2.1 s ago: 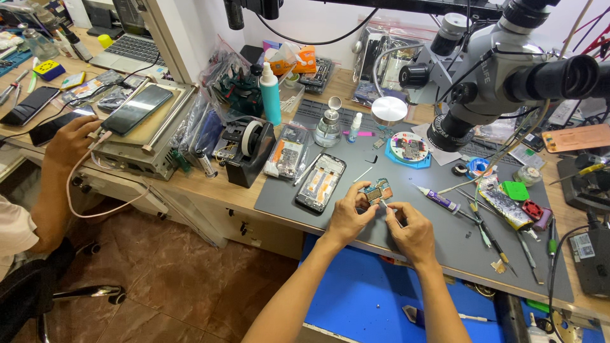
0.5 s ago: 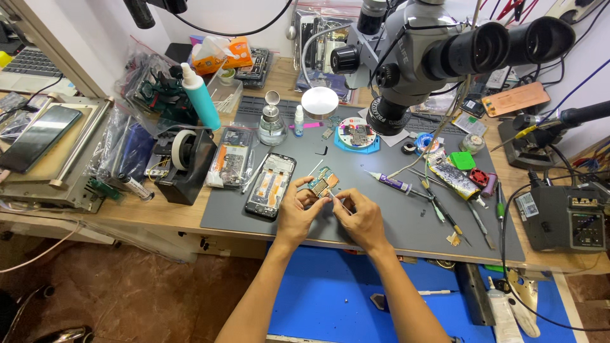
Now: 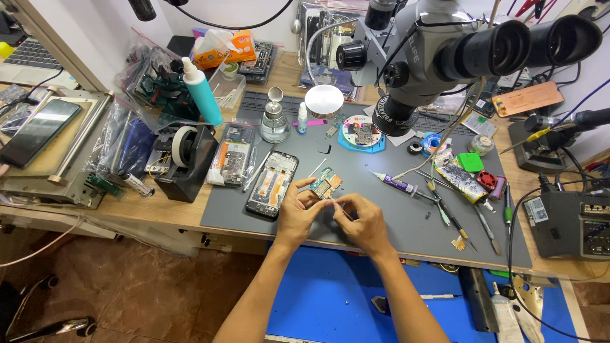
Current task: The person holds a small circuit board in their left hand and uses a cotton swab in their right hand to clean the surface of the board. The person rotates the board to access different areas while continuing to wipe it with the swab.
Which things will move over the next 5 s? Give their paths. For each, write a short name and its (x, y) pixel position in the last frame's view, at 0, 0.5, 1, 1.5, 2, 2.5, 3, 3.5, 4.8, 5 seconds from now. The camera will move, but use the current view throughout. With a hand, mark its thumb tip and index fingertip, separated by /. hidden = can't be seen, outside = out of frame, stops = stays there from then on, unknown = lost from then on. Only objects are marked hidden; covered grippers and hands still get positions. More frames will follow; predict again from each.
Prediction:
small circuit board: (326, 183) (331, 183) (332, 183) (333, 184) (331, 182) (331, 183) (329, 182) (330, 186) (337, 190) (336, 190)
white cotton swab: (337, 203) (342, 202) (342, 202) (345, 200) (343, 201) (341, 200) (355, 187) (353, 190) (357, 197) (357, 197)
left hand: (332, 203)/(315, 177) (333, 205)/(319, 177) (332, 205)/(322, 176) (331, 205)/(323, 176) (329, 203)/(321, 175) (329, 202)/(320, 174) (325, 202)/(319, 172) (326, 203)/(321, 172) (330, 208)/(332, 178) (329, 208)/(331, 178)
right hand: (334, 205)/(336, 205) (338, 201)/(338, 199) (339, 201)/(339, 198) (343, 199)/(342, 197) (344, 200)/(343, 199) (341, 201)/(341, 200) (355, 188)/(354, 185) (348, 190)/(350, 190) stops

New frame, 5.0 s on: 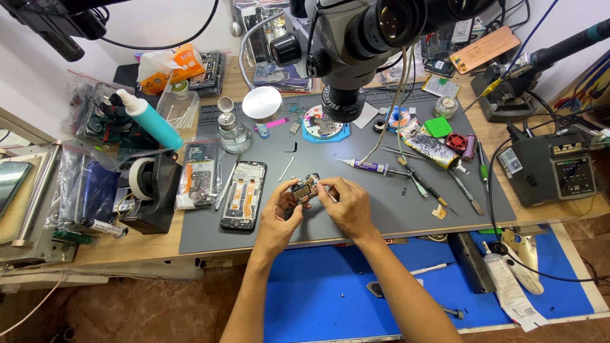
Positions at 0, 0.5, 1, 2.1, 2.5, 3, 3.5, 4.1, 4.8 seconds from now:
small circuit board: (305, 189) (306, 189) (306, 189) (300, 187) (301, 189) (300, 188) (294, 183) stops
left hand: (302, 208)/(297, 178) (303, 208)/(297, 178) (302, 208)/(298, 179) (298, 206)/(290, 176) (297, 207)/(291, 175) (296, 205)/(289, 174) (294, 202)/(283, 174) stops

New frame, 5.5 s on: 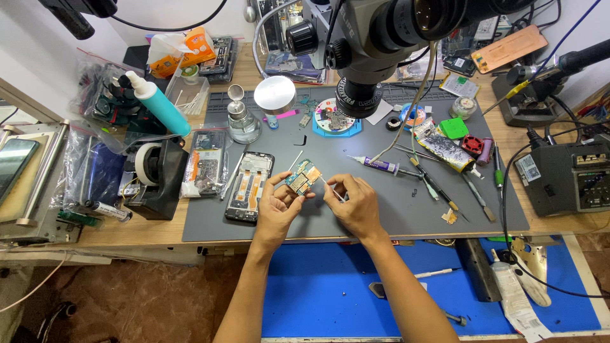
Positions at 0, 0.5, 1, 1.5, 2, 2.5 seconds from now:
white cotton swab: (332, 189) (323, 193) (323, 193) (316, 197) (315, 198) (317, 193)
right hand: (328, 184)/(330, 186) (320, 191)/(323, 190) (319, 191)/(320, 190) (313, 197)/(315, 195) (314, 199)/(316, 198) (318, 193)/(320, 192)

